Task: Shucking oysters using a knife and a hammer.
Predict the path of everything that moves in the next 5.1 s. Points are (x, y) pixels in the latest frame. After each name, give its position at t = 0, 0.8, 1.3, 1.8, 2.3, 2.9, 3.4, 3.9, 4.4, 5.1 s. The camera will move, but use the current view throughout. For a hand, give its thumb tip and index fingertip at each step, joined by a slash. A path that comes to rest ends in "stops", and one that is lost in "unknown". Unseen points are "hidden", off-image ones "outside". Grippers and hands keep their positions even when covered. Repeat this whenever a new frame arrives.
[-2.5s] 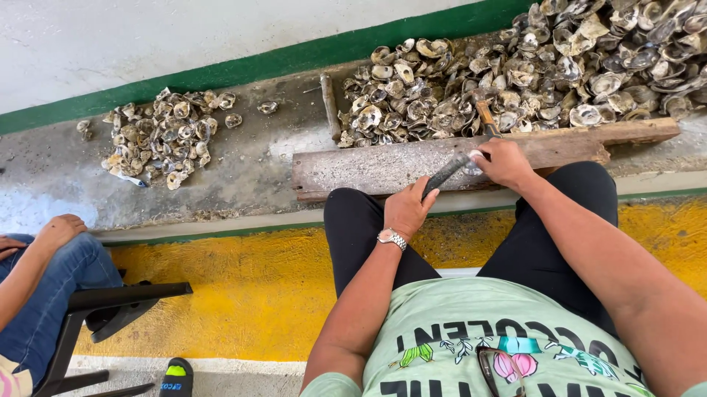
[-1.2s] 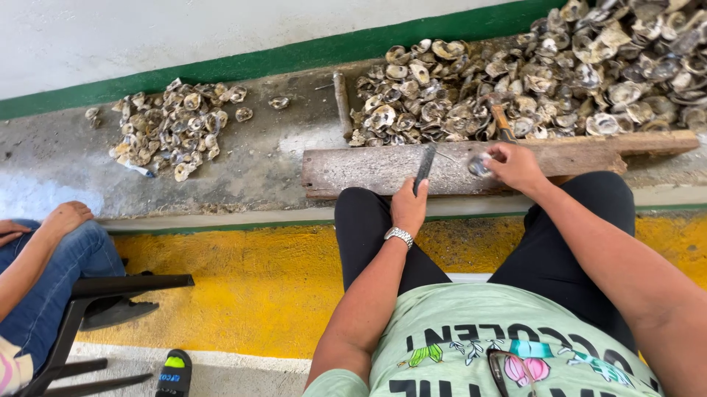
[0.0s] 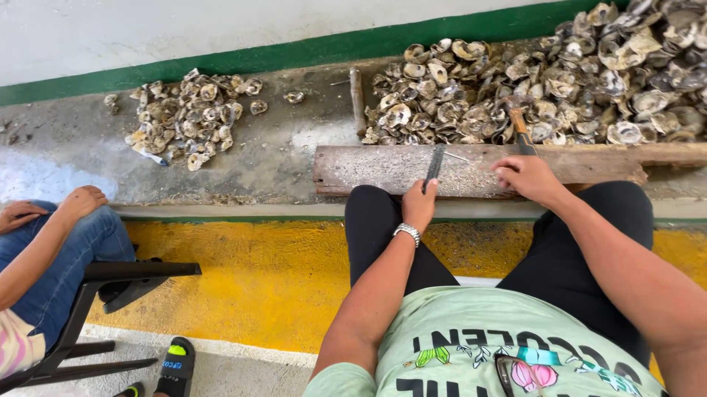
dark-handled shucking tool with metal spike: (434, 168) (431, 167) (431, 164) (427, 164) (424, 164) (419, 161) (421, 162) (434, 163) (446, 167) (447, 166)
hammer with orange and black handle: (523, 139) (523, 139) (523, 139) (523, 139) (523, 139) (523, 139) (529, 139) (549, 152) (515, 181) (503, 189)
white oyster shell: hidden hidden (551, 115) (548, 109) (553, 111) (466, 151) (472, 158) stops
left hand: (436, 180)/(431, 185) (432, 181)/(427, 185) (432, 176)/(427, 180) (429, 177)/(424, 182) (426, 178)/(420, 180) (422, 175)/(416, 175) (426, 176)/(419, 176) (436, 180)/(427, 177) (445, 184)/(431, 176) (443, 185)/(430, 174)
right hand: (498, 174)/(493, 173) (550, 157)/(564, 149) (542, 126)/(551, 132) (556, 119)/(556, 118) (553, 116)/(549, 116) (483, 145)/(485, 142) (524, 156)/(539, 155) (529, 182)/(532, 182) (512, 210)/(506, 211) (507, 212)/(496, 212)

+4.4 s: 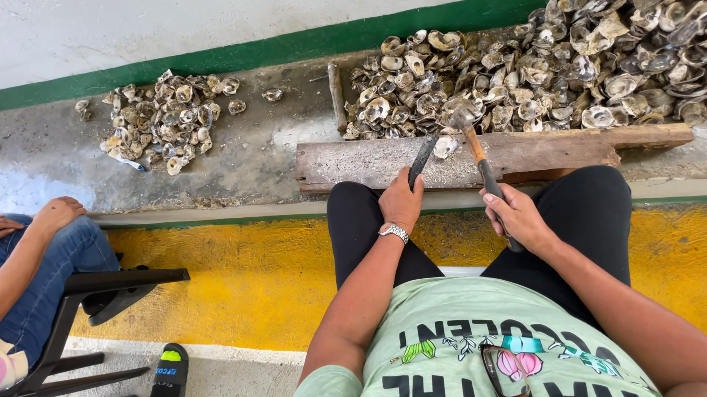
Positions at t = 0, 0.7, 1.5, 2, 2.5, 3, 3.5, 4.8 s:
hammer with orange and black handle: (485, 169) (473, 178) (464, 179) stops
right hand: (487, 198)/(482, 199) (482, 200)/(472, 200) (475, 202)/(464, 200) stops

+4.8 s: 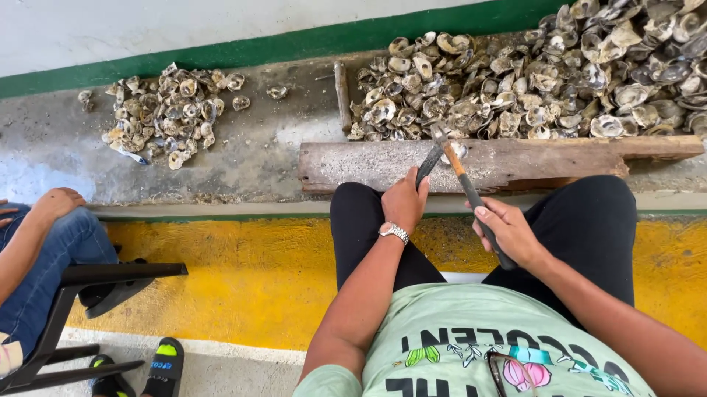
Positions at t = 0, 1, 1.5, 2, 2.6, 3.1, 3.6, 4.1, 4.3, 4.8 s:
dark-handled shucking tool with metal spike: (429, 162) (428, 162) (424, 163) (435, 166) (428, 161) (421, 162) stops
hammer with orange and black handle: (467, 185) (488, 160) (537, 128) (525, 135) stops
white oyster shell: (454, 152) (454, 152) (454, 152) (470, 155) (478, 153) (481, 156) (448, 144) (79, 75) hidden hidden
left hand: (427, 179)/(415, 166) (426, 179)/(415, 173) (424, 179)/(413, 172) (431, 181)/(422, 172) (427, 177)/(417, 168) (422, 177)/(416, 179) (416, 175)/(417, 187) (415, 176)/(414, 187) (416, 176)/(416, 185) (417, 178)/(414, 190)
right hand: (479, 209)/(467, 205) (494, 187)/(489, 189) (528, 140)/(545, 143) (482, 152)/(488, 143) (482, 150)/(482, 140) (488, 147)/(492, 137) (450, 135)/(455, 124) (354, 122)/(350, 121) (431, 149)/(426, 149) (523, 136)/(518, 134)

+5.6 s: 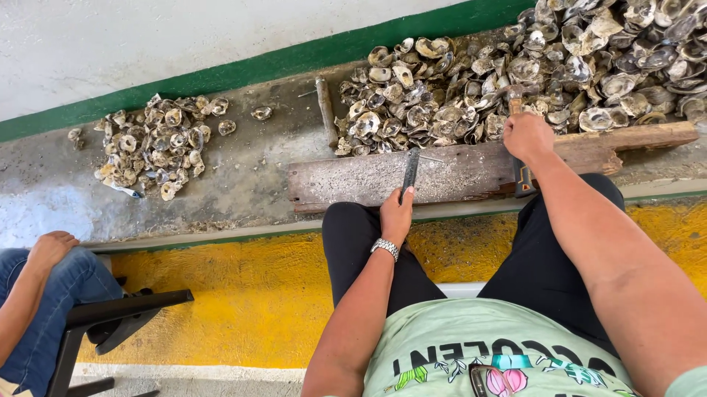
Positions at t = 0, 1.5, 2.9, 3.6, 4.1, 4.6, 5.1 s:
dark-handled shucking tool with metal spike: (410, 173) (414, 169) (402, 176) (409, 186) (408, 185) (411, 184) (414, 187)
hammer with orange and black handle: (519, 139) (519, 139) (519, 139) (521, 142) (512, 197) (507, 210) (502, 209)
left hand: (412, 189)/(411, 196) (416, 183)/(414, 187) (406, 193)/(401, 191) (410, 204)/(402, 200) (409, 202)/(401, 197) (412, 202)/(404, 198) (415, 204)/(406, 199)
right hand: (510, 130)/(507, 132) (490, 101)/(492, 91) (462, 179)/(454, 174) (507, 159)/(517, 160) (498, 215)/(501, 218) (490, 219)/(494, 223) (486, 218)/(494, 225)

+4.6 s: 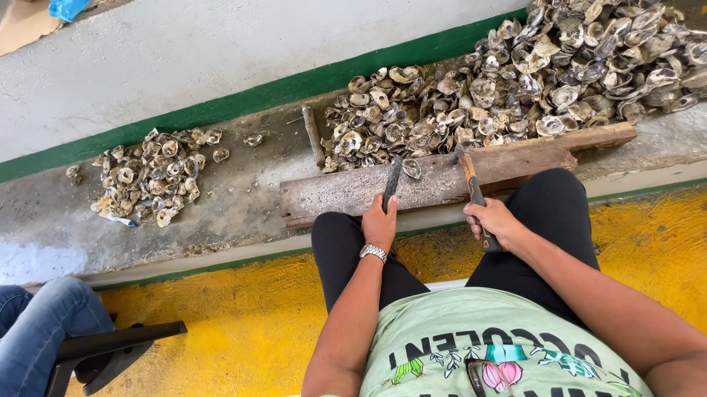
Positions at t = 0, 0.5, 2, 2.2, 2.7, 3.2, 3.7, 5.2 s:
dark-handled shucking tool with metal spike: (392, 182) (395, 184) (406, 184) stops
hammer with orange and black handle: (476, 191) (472, 190) (449, 207) stops
right hand: (466, 208)/(469, 211) (462, 207)/(469, 213) (455, 222)/(454, 231) stops

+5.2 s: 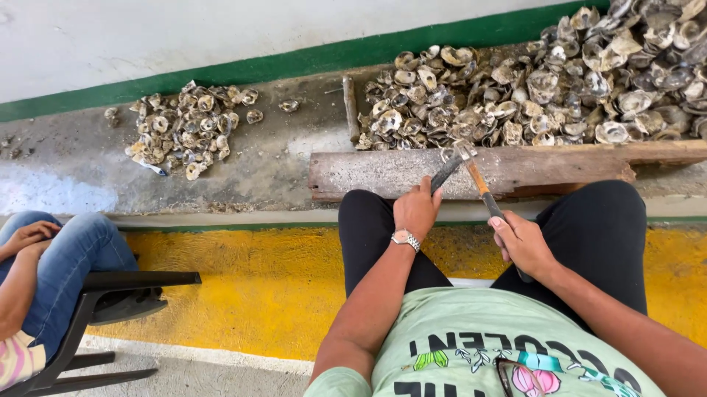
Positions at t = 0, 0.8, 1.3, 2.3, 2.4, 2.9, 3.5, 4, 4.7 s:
dark-handled shucking tool with metal spike: (445, 172) (443, 174) (443, 171) (422, 163) (422, 164) (421, 163) (415, 166) (420, 172) (424, 170)
hammer with orange and black handle: (490, 202) (487, 203) (506, 169) (521, 141) stops
dark oyster shell with pale rim: (449, 156) (449, 156) (449, 156) (458, 156) (458, 158) (480, 159) (459, 157) (418, 156) (169, 59)
left hand: (441, 190)/(426, 178) (441, 189)/(426, 178) (441, 187)/(430, 178) (423, 178)/(414, 173) (423, 179)/(413, 174) (423, 178)/(414, 174) (418, 177)/(421, 191) (422, 177)/(425, 191) (426, 178)/(425, 193)
right hand: (496, 220)/(491, 226) (493, 221)/(487, 228) (506, 186)/(513, 200) (478, 164)/(453, 148) (477, 165)/(446, 152) (485, 156)/(485, 150) (468, 150)/(469, 146) (422, 149)/(420, 145) (348, 139)/(342, 140)

